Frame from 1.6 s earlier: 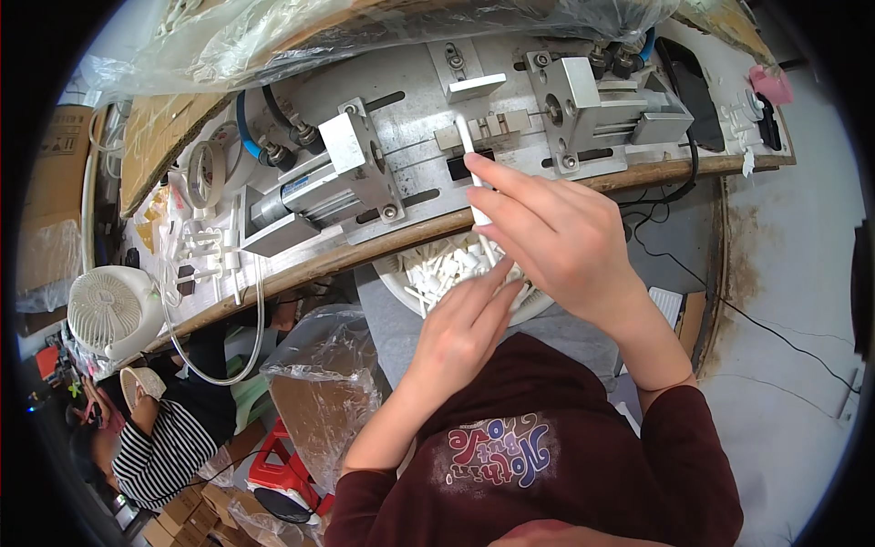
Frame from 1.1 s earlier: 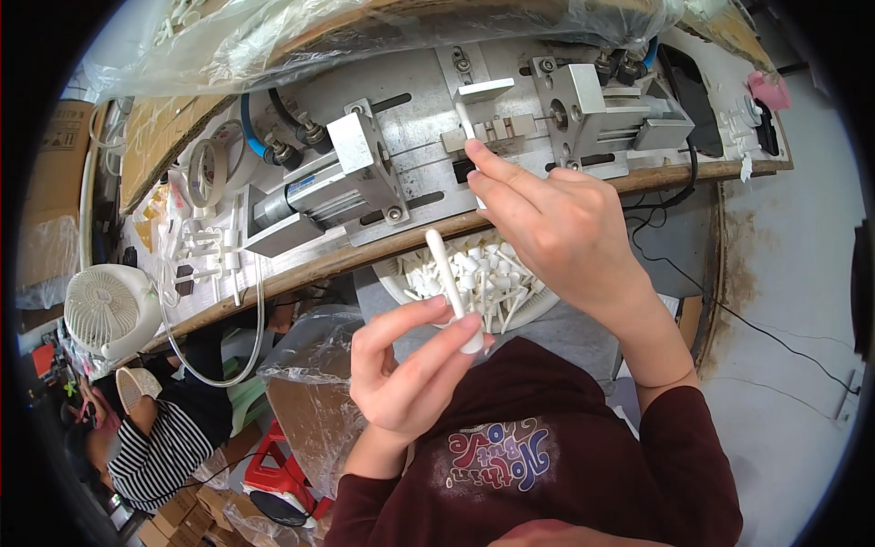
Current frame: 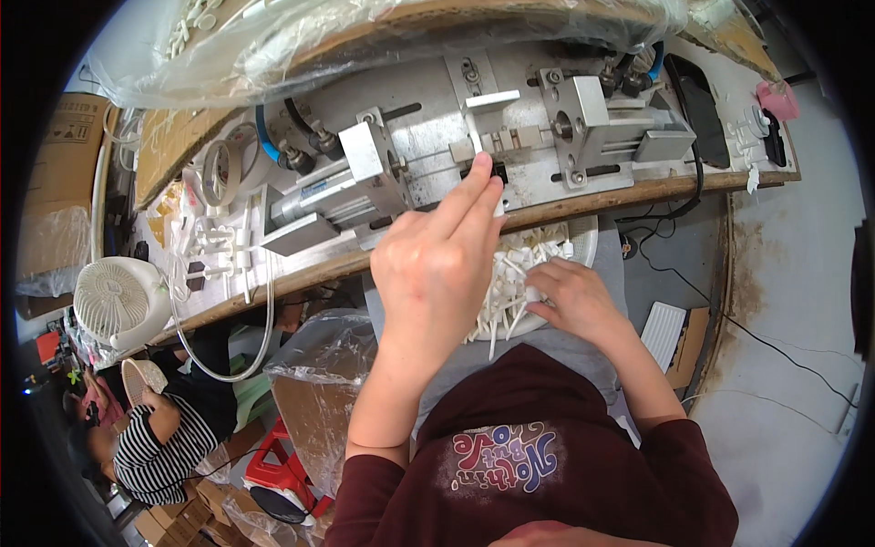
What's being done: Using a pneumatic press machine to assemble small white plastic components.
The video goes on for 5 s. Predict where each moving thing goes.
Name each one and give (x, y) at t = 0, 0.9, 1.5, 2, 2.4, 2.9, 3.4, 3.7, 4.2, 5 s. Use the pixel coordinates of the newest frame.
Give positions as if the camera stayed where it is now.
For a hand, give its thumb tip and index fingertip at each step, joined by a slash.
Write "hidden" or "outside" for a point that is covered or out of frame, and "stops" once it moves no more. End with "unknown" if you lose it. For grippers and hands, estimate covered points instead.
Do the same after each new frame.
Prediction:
round white basket of plastic parts: (520, 280) (503, 276) (491, 267) (488, 258) (486, 263) (486, 251) (477, 249) (478, 252) (489, 258) (486, 285)
left hand: (492, 219)/(491, 190) (404, 271)/(385, 259) (410, 274)/(385, 258) (424, 299)/(387, 273) (422, 309)/(381, 284) (479, 354)/(458, 327) unknown
right hand: (533, 311)/(530, 284) (467, 301)/(455, 297) (471, 276)/(456, 245) (528, 325)/(526, 315) (507, 331)/(507, 321) (500, 332)/(501, 318) (493, 334)/(492, 316) (492, 337)/(493, 318) (487, 345)/(488, 329) outside/(478, 546)

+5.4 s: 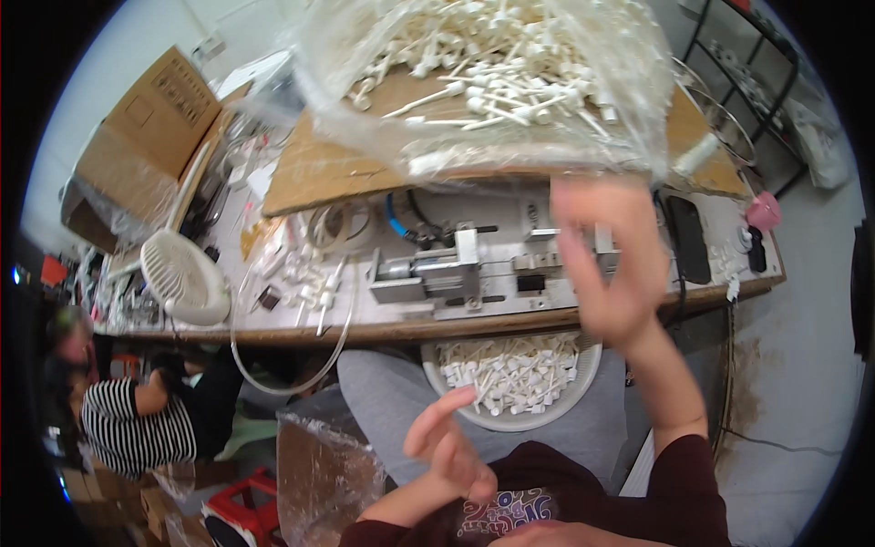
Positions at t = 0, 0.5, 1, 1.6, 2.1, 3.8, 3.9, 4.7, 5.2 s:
white plastic stem with cap: hidden hidden hidden (545, 66) (570, 251) hidden hidden hidden hidden
white plastic stem with cap: hidden hidden hidden hidden hidden (483, 158) (497, 179) (529, 262) (535, 275)
bunch of white capped plastic stems: hidden hidden hidden hidden hidden hidden hidden (568, 121) (613, 223)
left hand: (488, 495)/(437, 436) (525, 428)/(505, 398) (514, 420)/(494, 389) (492, 404)/(481, 364) (499, 113)/(502, 86) (488, 199)/(478, 159) (500, 223)/(496, 184) (529, 312)/(534, 291) (545, 330)/(538, 257)
right hand: (567, 238)/(561, 219) (494, 101)/(505, 72) (523, 112)/(510, 90) (544, 78)/(538, 60) (564, 286)/(564, 246) (511, 118)/(508, 100) (513, 119)/(510, 102) (575, 81)/(592, 82) (610, 216)/(597, 212)

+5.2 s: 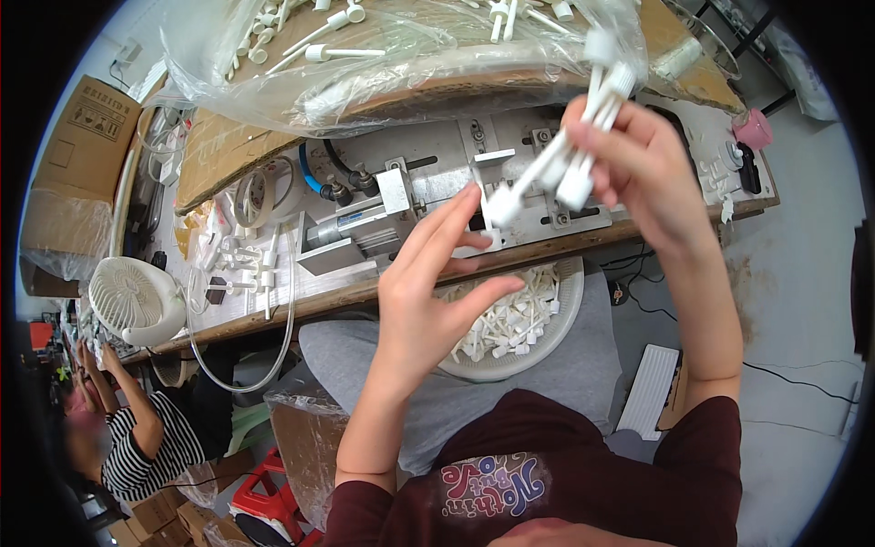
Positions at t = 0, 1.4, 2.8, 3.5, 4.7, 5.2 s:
bunch of white capped plastic stems: (581, 137) (595, 215) (631, 239) (595, 254) (475, 187) hidden
white plastic stem with cap: (340, 53) (340, 53) (340, 53) (340, 53) (382, 49) (397, 130)
left hand: (509, 277)/(485, 190) (497, 273)/(496, 245) (494, 254)/(490, 227) (491, 260)/(492, 234) (368, 56)/(357, 48) (450, 181)/(411, 143)
right hand: (574, 127)/(556, 124) (577, 214)/(560, 209) (581, 227)/(591, 196) (539, 278)/(575, 185) (493, 252)/(496, 240) (525, 4)/outside

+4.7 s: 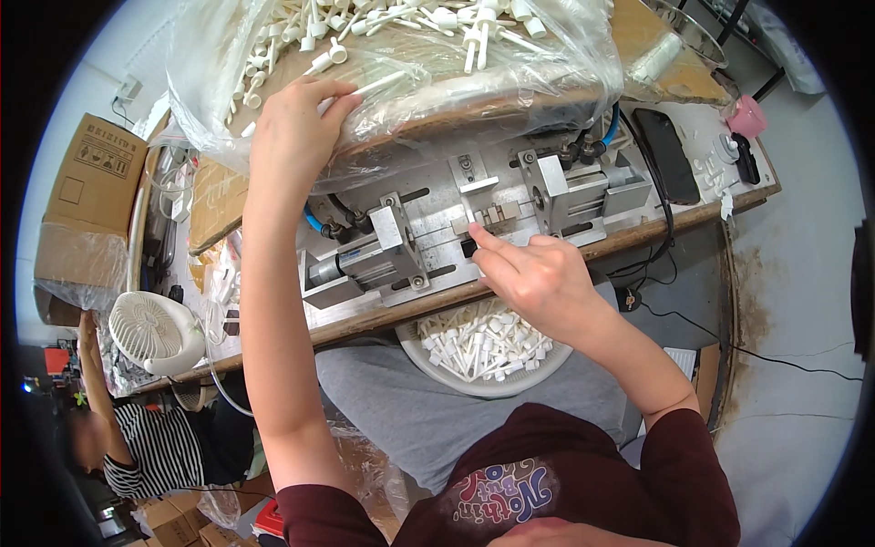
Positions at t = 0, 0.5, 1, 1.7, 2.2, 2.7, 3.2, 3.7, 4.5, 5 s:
white plastic stem with cap: (366, 89) (380, 181) (479, 234) (473, 219) hidden hidden hidden hidden hidden hidden
bunch of white capped plastic stems: (477, 41) (477, 41) (440, 66) (470, 42) (485, 207) (544, 226) (518, 237) (583, 248) (610, 256) (593, 263)
white plastic stem with cap: hidden hidden hidden hidden hidden (448, 300) (430, 324) (484, 306) (500, 282) (473, 343)
white plastic stem with cap: hidden hidden hidden hidden (462, 243) (521, 257) (486, 287) (472, 237) (472, 217) (479, 250)
white plastic stem with cap: hidden hidden hidden hidden hidden hidden hidden hidden (551, 247) (537, 287)
left hand: (355, 96)/(344, 88) (431, 219)/(392, 188) (496, 291)/(494, 266) (488, 277)/(484, 250) (483, 279)/(468, 251) (468, 318)/(445, 272) (507, 344)/(477, 279) (493, 285)/(482, 262) (495, 280)/(489, 256) (530, 345)/(524, 301)
right hand: (491, 274)/(492, 263) (497, 28)/(463, 5) (442, 49)/(445, 45) (488, 31)/(460, 8) (487, 242)/(461, 201) (528, 256)/(516, 231) (508, 307)/(489, 276) (550, 257)/(556, 233) (612, 233)/(588, 232) (580, 238)/(560, 230)

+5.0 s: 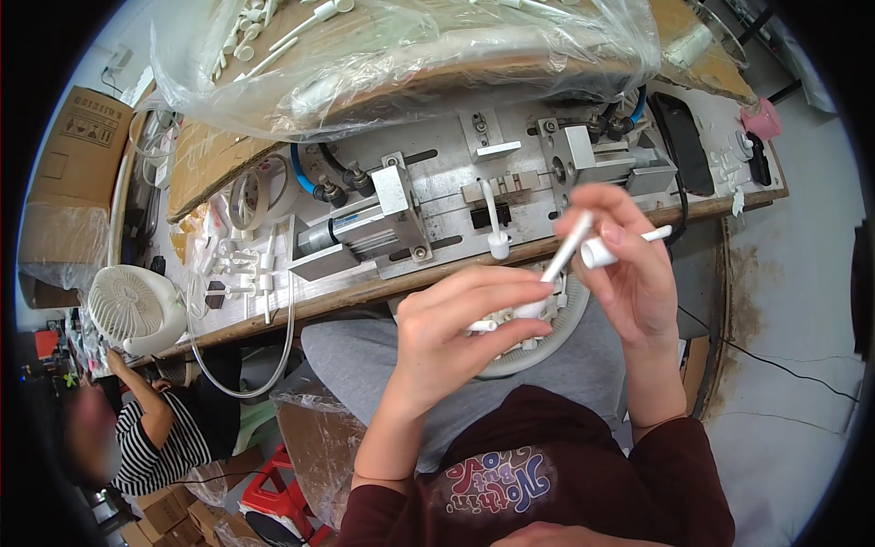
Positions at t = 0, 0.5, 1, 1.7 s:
bunch of white capped plastic stems: (618, 246) (614, 242) (546, 270) (486, 194)
white plastic stem with cap: (481, 325) (497, 265) (474, 332) (509, 272)
white plastic stem with cap: (555, 268) (485, 198) hidden hidden
left hand: (543, 331)/(542, 282) (499, 248)/(486, 240) (520, 319)/(513, 286) (496, 259)/(498, 235)
right hand: (608, 218)/(586, 207) (583, 260)/(604, 187) (501, 290)/(529, 214) (496, 363)/(490, 355)

